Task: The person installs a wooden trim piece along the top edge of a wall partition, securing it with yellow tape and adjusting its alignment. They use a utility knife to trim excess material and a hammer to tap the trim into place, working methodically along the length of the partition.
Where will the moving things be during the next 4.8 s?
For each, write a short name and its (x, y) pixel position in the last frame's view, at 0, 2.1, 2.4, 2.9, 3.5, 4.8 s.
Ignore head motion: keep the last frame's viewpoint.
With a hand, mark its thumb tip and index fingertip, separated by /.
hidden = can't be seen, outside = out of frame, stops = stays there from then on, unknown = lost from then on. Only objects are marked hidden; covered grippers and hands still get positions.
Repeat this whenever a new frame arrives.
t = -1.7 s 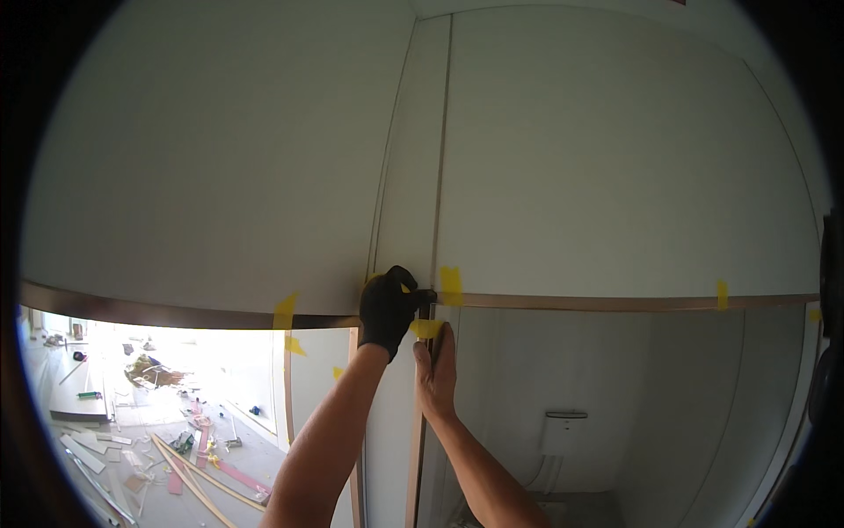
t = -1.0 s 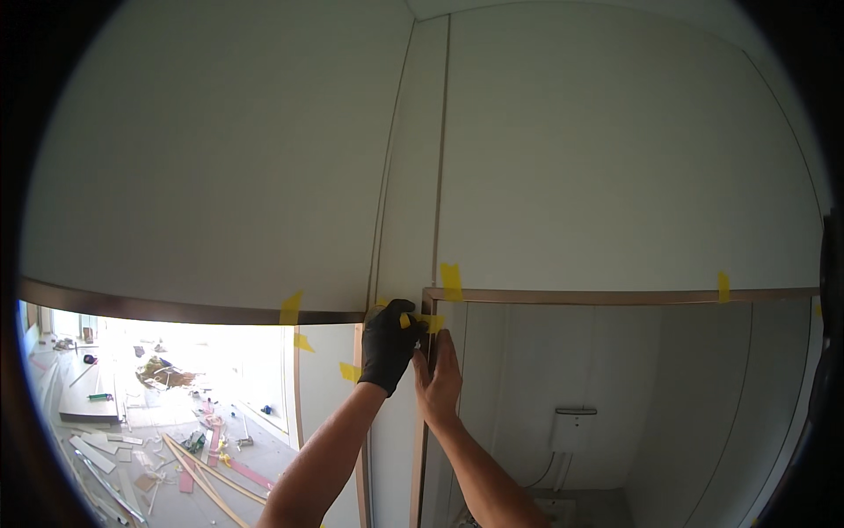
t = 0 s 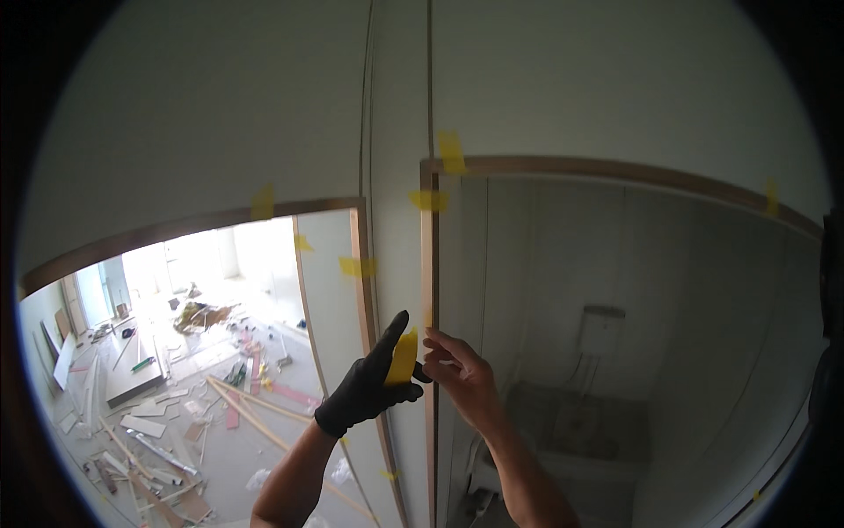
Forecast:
yellow tape roll: (401, 358) (391, 426) (394, 430) (378, 523) outside hidden
short yellow tape strip: hidden (416, 428) (422, 427) (432, 428) (437, 426) (486, 398)
left hand: (417, 388)/(401, 313) (413, 436)/(404, 434) (419, 442)/(408, 440) outside outside (351, 526)/(355, 519)
right hand: (426, 365)/(428, 333) (421, 429)/(444, 419) (422, 428)/(454, 411) (416, 423)/(457, 407) (420, 423)/(445, 422) (478, 404)/(492, 388)

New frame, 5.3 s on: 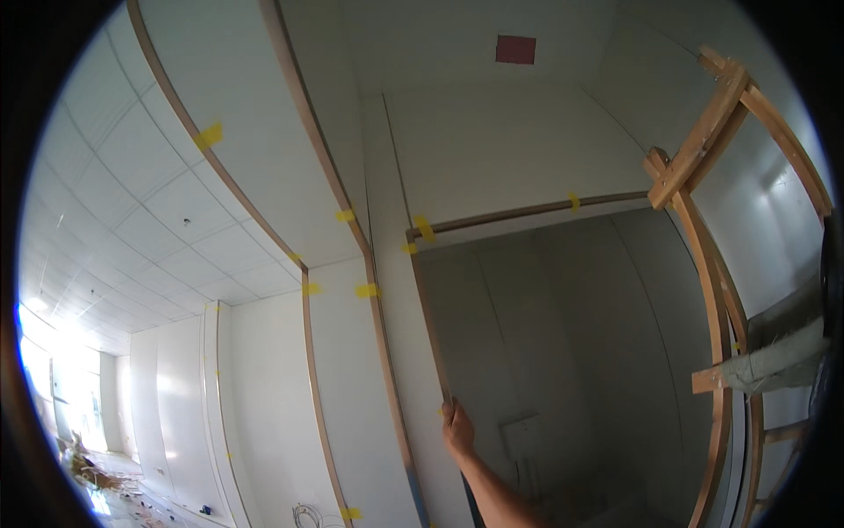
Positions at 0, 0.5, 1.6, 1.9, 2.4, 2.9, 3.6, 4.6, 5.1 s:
right hand: (445, 403)/(447, 401) (437, 415)/(443, 410) outside outside outside outside outside stops

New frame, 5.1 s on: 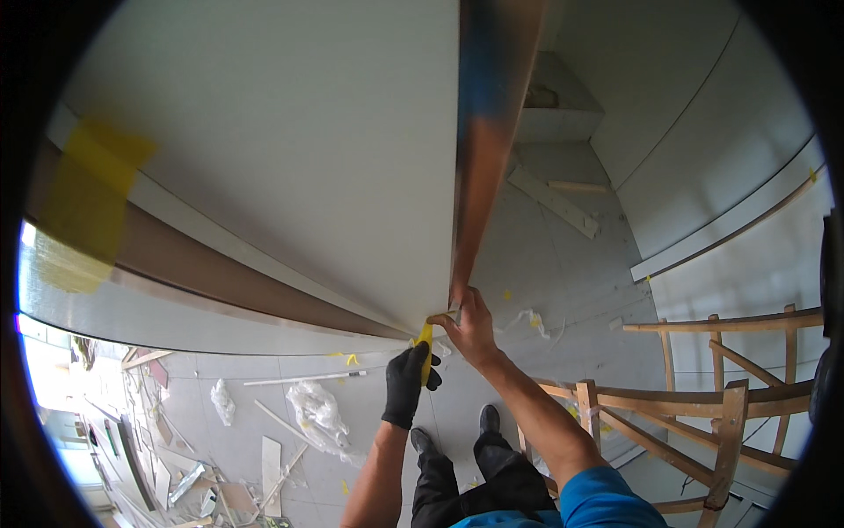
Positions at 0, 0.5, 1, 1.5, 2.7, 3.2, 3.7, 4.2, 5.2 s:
yellow tape roll: (423, 356) (410, 359) (403, 356) (445, 414) (413, 424) (432, 423) (434, 437) (437, 445) (416, 445)
left hand: (420, 346)/(434, 361) (407, 338)/(419, 355) (403, 338)/(415, 352) (448, 396)/(455, 417) (431, 444)/(425, 430) (443, 443)/(444, 416) (444, 461)/(440, 449) (444, 467)/(442, 454) (422, 457)/(418, 453)
right hand: (428, 320)/(454, 288) (428, 322)/(452, 288) (429, 321)/(447, 289) (425, 320)/(440, 295) (426, 431)/(420, 409) (448, 429)/(445, 410) (439, 452)/(435, 438) (446, 455)/(444, 442) (460, 365)/(460, 359)

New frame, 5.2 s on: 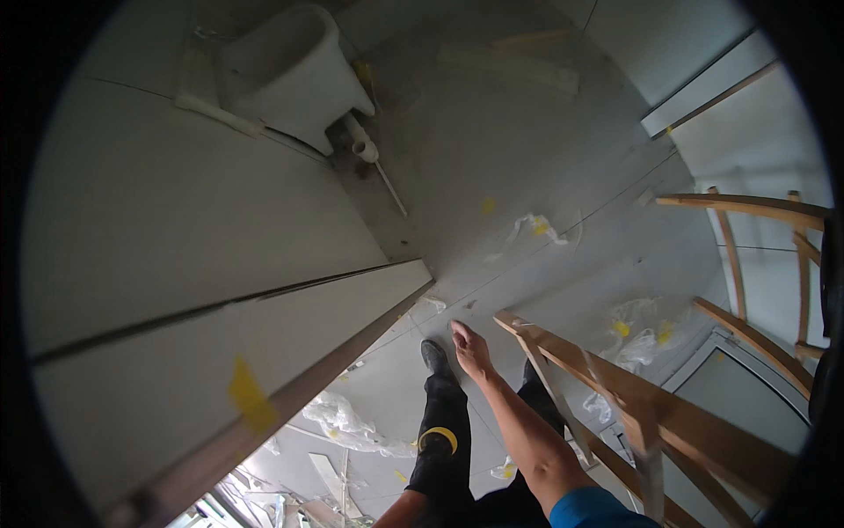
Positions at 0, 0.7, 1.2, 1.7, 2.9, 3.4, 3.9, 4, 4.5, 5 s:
yellow tape roll: (438, 441) (415, 426) (408, 419) (410, 418) hidden hidden hidden hidden hidden hidden
left hand: (447, 455)/(444, 448) (433, 443)/(428, 436) (428, 431)/(425, 426) (425, 434)/(420, 429) outside outside/(407, 527) (333, 479)/(332, 453) (327, 471)/(329, 448) (327, 482)/(325, 466) (321, 317)/(329, 314)
right hand: (454, 332)/(452, 322) (437, 308)/(430, 292) (436, 303)/(430, 288) (416, 311)/(414, 292) unknown

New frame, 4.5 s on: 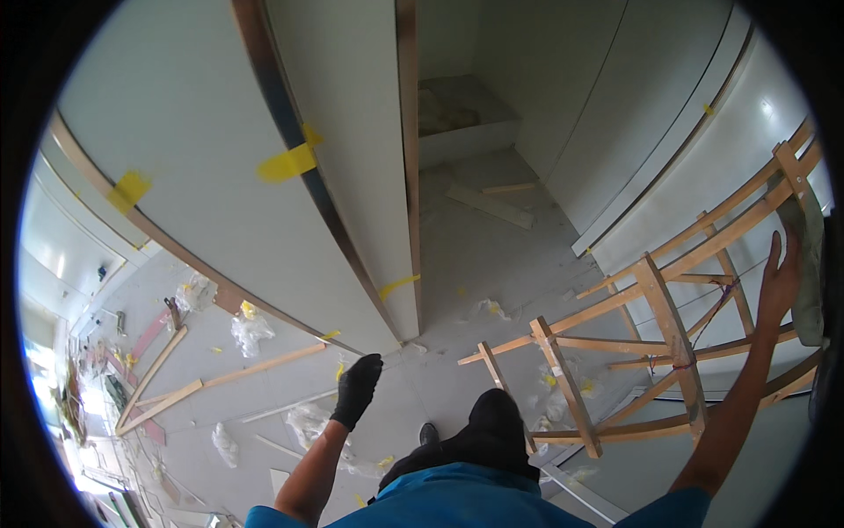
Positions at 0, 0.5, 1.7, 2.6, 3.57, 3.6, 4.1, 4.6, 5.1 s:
left hand: (380, 369)/(380, 361) (404, 281)/(402, 285) unknown
right hand: (774, 239)/(782, 226) (679, 314)/(670, 316) (556, 53)/(541, 45) unknown

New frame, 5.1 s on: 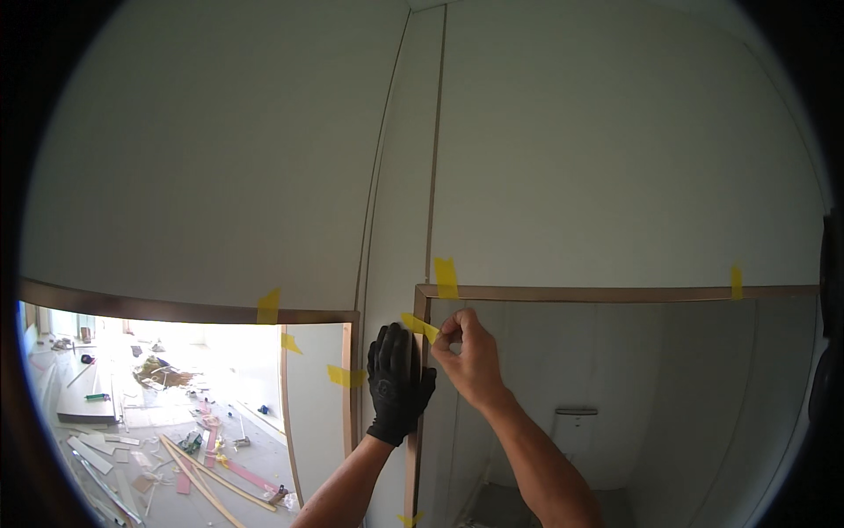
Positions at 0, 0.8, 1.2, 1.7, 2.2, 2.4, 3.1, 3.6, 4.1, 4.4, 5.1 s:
short yellow tape strip: (421, 327) (389, 368) (371, 349) (428, 327) (429, 325) (428, 327) (404, 360) (417, 394) (425, 392) (430, 392) (441, 390)
left hand: (422, 368)/(405, 332) (393, 371)/(400, 355) (376, 358)/(385, 349) (426, 334)/(403, 314) (424, 332)/(406, 321) (421, 333)/(404, 321) (389, 370)/(399, 365) (430, 398)/(416, 368) (428, 343)/(406, 323) (424, 339)/(409, 325) (426, 414)/(430, 384)
right hand: (436, 339)/(449, 330) (406, 374)/(413, 364) (406, 375)/(433, 362) (417, 378)/(429, 369) (415, 380)/(424, 374) (412, 380)/(424, 377) (410, 378)/(422, 373) (439, 392)/(433, 381) (439, 412)/(440, 409) (424, 429)/(425, 423) (441, 399)/(438, 394)

